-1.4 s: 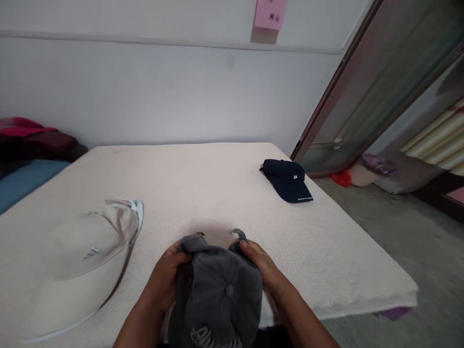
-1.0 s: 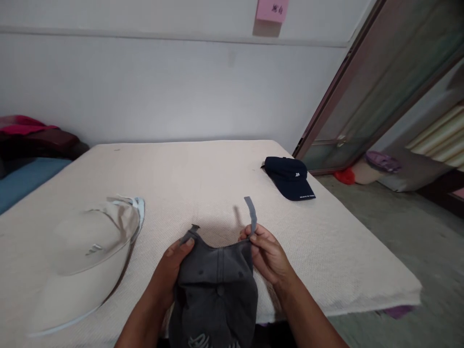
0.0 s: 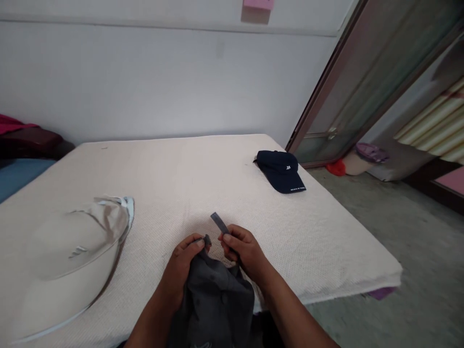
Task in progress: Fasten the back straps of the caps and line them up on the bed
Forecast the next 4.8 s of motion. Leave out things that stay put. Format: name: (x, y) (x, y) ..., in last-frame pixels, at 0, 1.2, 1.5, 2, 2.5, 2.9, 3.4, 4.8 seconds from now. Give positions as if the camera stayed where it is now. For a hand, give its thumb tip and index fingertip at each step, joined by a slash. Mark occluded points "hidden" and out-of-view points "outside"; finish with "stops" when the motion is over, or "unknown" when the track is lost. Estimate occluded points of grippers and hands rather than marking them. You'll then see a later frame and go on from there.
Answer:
left hand: (206, 241)/(208, 247) (217, 248)/(215, 249) (211, 245)/(211, 247) (207, 241)/(207, 243) (207, 243)/(208, 242) (212, 244)/(212, 245) (214, 246)/(210, 249) (214, 254)/(214, 256)
right hand: (223, 235)/(221, 241) (217, 246)/(221, 246) (224, 232)/(221, 242) (219, 246)/(221, 249) (219, 247)/(218, 252) (221, 243)/(221, 245) (219, 246)/(222, 252) (219, 252)/(220, 249)

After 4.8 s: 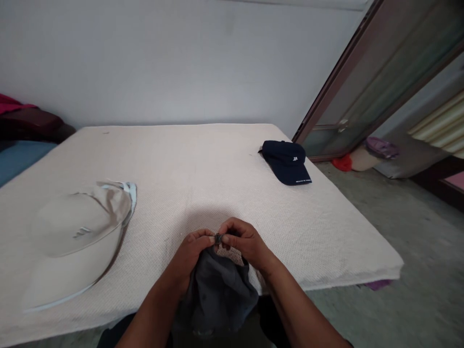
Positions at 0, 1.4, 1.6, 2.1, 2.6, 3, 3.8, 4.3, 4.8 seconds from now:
left hand: (217, 240)/(216, 242) (224, 243)/(221, 246) (224, 243)/(220, 246) (224, 245)/(219, 245) (221, 241)/(216, 238) (220, 243)/(219, 243) (221, 245)/(217, 246) (221, 252)/(218, 252) (224, 251)/(219, 251)
right hand: (223, 238)/(223, 236) (226, 240)/(226, 240) (227, 241)/(225, 241) (227, 244)/(226, 240) (227, 241)/(226, 239) (225, 241)/(225, 239) (225, 253)/(222, 242) (223, 260)/(221, 246) (223, 261)/(224, 246)

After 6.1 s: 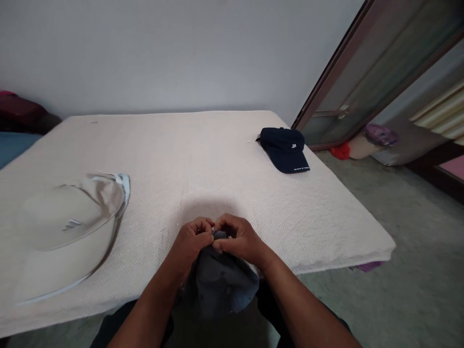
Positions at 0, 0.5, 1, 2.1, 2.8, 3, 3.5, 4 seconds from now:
gray baseball cap with white lettering: (223, 281) (223, 281) (224, 280) (231, 283) (201, 254) (186, 241) (200, 207) (249, 146)
left hand: (213, 238)/(208, 238) (212, 241)/(209, 240) (212, 236)/(209, 237) (218, 239)/(216, 244) (175, 213)/(180, 212) unknown
right hand: (213, 245)/(219, 236) (215, 247)/(216, 237) (214, 243)/(217, 231) (240, 223)/(241, 217) (238, 206)/(232, 210) (235, 214)/(226, 220) (250, 208)/(242, 202) (274, 158)/(276, 156)

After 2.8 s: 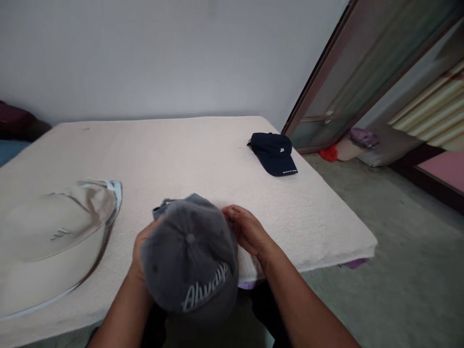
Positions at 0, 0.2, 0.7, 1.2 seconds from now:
gray baseball cap with white lettering: (191, 257) (177, 245) (192, 212) (238, 152)
right hand: (228, 209)/(223, 213) (225, 217)/(217, 223) (239, 211)/(232, 205) (262, 163)/(264, 161)

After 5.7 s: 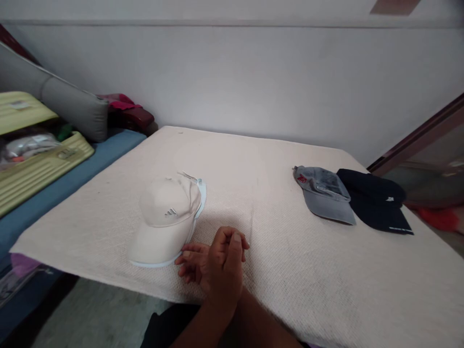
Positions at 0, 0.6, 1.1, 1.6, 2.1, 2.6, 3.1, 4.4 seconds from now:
beige baseball cap: (167, 215) (188, 200) (205, 187) (253, 217) (283, 235) (285, 271) (304, 298) (323, 325)
left hand: (209, 240)/(213, 235) (233, 233)/(240, 244) (257, 243)/(258, 257) (300, 277)/(295, 282) (228, 211)/(239, 214) (246, 216)/(254, 216) (279, 259)/(280, 245) (311, 258)/(304, 260)

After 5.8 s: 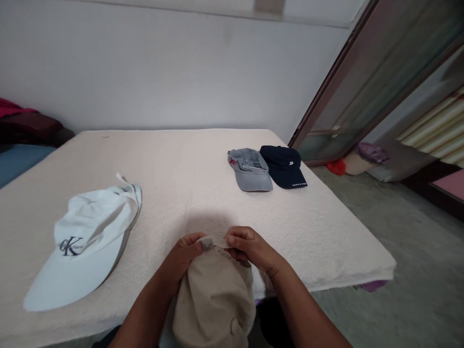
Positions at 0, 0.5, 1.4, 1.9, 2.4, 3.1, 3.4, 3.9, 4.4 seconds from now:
beige baseball cap: (215, 295) (215, 296) (218, 300) (218, 300) (220, 304) (221, 304) (221, 306) (222, 307) (222, 311)
left hand: (212, 241)/(212, 243) (214, 240)/(213, 247) (220, 244)/(222, 252) (219, 244)/(219, 250) (224, 258)/(225, 256) (221, 252)/(220, 253) (224, 257)/(223, 253) (225, 256)/(230, 255) (215, 243)/(227, 256)
right hand: (227, 238)/(230, 249) (230, 237)/(230, 241) (226, 241)/(220, 239) (227, 248)/(222, 243) (225, 249)/(220, 242) (232, 248)/(226, 242) (230, 250)/(225, 242) (228, 249)/(224, 244) (224, 257)/(221, 250)

